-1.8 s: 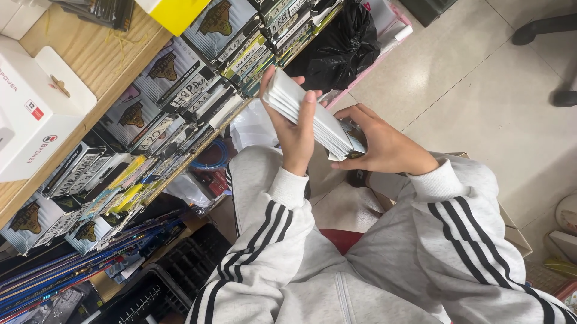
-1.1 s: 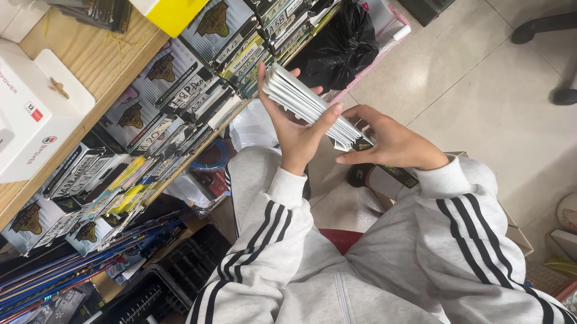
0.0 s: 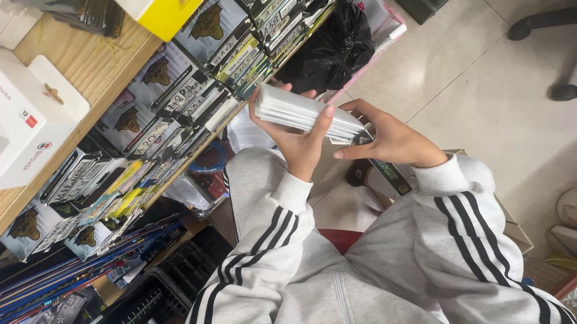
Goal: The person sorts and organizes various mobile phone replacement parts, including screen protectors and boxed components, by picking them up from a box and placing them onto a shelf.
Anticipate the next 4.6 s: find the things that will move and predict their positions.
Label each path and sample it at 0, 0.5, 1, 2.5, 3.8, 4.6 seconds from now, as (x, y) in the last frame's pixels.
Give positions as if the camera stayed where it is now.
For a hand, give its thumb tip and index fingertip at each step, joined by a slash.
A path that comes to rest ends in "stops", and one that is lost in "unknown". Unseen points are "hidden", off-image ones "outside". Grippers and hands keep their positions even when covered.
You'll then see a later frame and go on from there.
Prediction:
stack of white screen protectors: (308, 114) (308, 112) (305, 111) (310, 108) (289, 110) (328, 124)
black and silver screen protector box: (384, 166) (383, 169) (389, 165) (383, 171) (391, 177) (372, 145)
left hand: (331, 109)/(259, 89) (330, 104)/(261, 85) (319, 98)/(261, 86) (334, 109)/(264, 72) (284, 91)/(247, 92) (336, 104)/(309, 80)
right hand: (338, 158)/(339, 113) (337, 159)/(339, 104) (337, 155)/(344, 93) (336, 157)/(334, 114) (356, 161)/(338, 104) (355, 111)/(361, 79)

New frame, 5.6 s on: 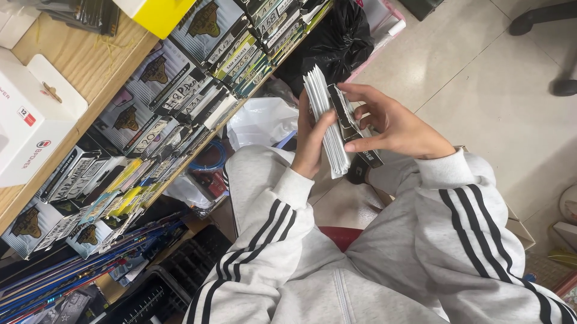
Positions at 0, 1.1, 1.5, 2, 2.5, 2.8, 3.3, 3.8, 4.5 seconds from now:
stack of white screen protectors: (326, 122) (296, 109) (308, 104) hidden hidden hidden hidden hidden hidden
black and silver screen protector box: (353, 131) (376, 165) (373, 164) (382, 136) (382, 132) (379, 124) (378, 104) (374, 105) (372, 108)
left hand: (336, 105)/(309, 79) (300, 90)/(264, 83) (334, 104)/(271, 74) (352, 114)/(354, 87) (360, 119)/(366, 89) (378, 121)/(353, 70) (378, 148)/(347, 90) (368, 147)/(345, 86) (379, 149)/(345, 92)
right hand: (346, 152)/(341, 85) (348, 152)/(336, 126) (345, 139)/(338, 127) (365, 97)/(353, 90) (367, 89)/(354, 89) (380, 77)/(367, 85) (423, 59)/(382, 48) (397, 76)/(383, 61) (374, 90)/(370, 67)

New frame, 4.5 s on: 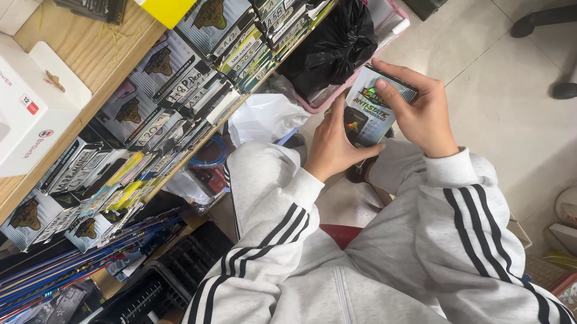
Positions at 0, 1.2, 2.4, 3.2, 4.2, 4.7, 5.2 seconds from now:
black and silver screen protector box: (375, 106) (354, 132) (357, 133) (353, 136) (350, 119) (347, 111) (354, 97)
left hand: (380, 147)/(348, 90) (331, 101)/(336, 80) (343, 103)/(339, 74) (335, 104)/(337, 82) (337, 105)/(324, 79) (326, 97)/(321, 75) (326, 95)/(338, 79)
right hand: (378, 88)/(374, 65) (354, 96)/(354, 85) (369, 82)/(359, 87) (348, 102)/(349, 90) (352, 97)/(362, 62) (342, 108)/(348, 82) (344, 107)/(355, 83)

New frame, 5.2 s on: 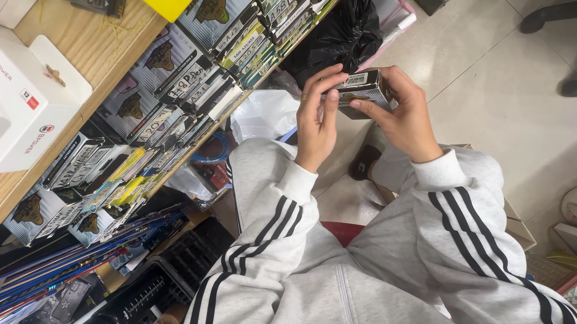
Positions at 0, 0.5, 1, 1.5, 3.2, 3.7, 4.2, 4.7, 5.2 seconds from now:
black and silver screen protector box: (362, 93) (365, 91) (370, 91) (371, 95) (255, 180) (90, 254) (74, 225) hidden hidden
left hand: (333, 90)/(346, 74) (333, 89)/(347, 79) (342, 91)/(349, 78) (350, 96)/(359, 81) (205, 189)/(196, 170) (69, 315)/(83, 287) (98, 265)/(107, 243) (156, 234)/(169, 225) (263, 180)/(261, 165)

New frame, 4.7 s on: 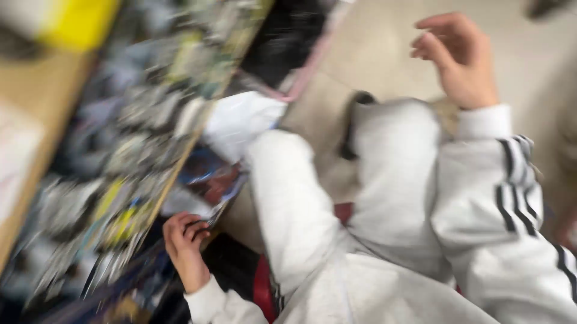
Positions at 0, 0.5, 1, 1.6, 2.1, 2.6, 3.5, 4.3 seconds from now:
black and silver screen protector box: hidden (432, 192) (432, 192) (434, 196) (439, 196) (457, 170) outside outside
left hand: (173, 224)/(183, 214) (262, 149)/(257, 135) (260, 142)/(255, 131) (266, 136)/(264, 123) (265, 136)/(263, 124) (273, 130)/(269, 117) (351, 41)/(352, 6) (331, 47)/(332, 11)
right hand: (420, 46)/(419, 33) (425, 187)/(428, 187) (411, 198)/(444, 205) (412, 197)/(445, 208) (412, 198)/(448, 208) (455, 171)/(457, 175) outside outside

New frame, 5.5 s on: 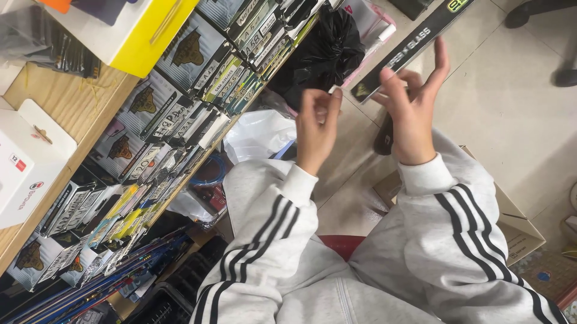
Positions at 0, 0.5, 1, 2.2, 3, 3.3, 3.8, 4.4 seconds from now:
black and silver screen protector box: (410, 47) (387, 62) (378, 59) (521, 43) hidden hidden hidden hidden
stack of white screen protectors: hidden hidden hidden (373, 88) (376, 123) (347, 124) (332, 112) (323, 121)
left hand: (340, 98)/(334, 103) (328, 104)/(348, 92) (340, 106)/(350, 98) (337, 96)/(333, 77) (356, 100)/(345, 84) (335, 91)/(334, 92) (317, 87)/(312, 84) (324, 96)/(330, 85)
right hand: (386, 79)/(441, 42) (344, 112)/(435, 42) (352, 108)/(441, 31) (531, 79)/outside (472, 242)/(469, 239) (485, 214)/(488, 212) (338, 124)/(346, 105) (341, 131)/(328, 109)

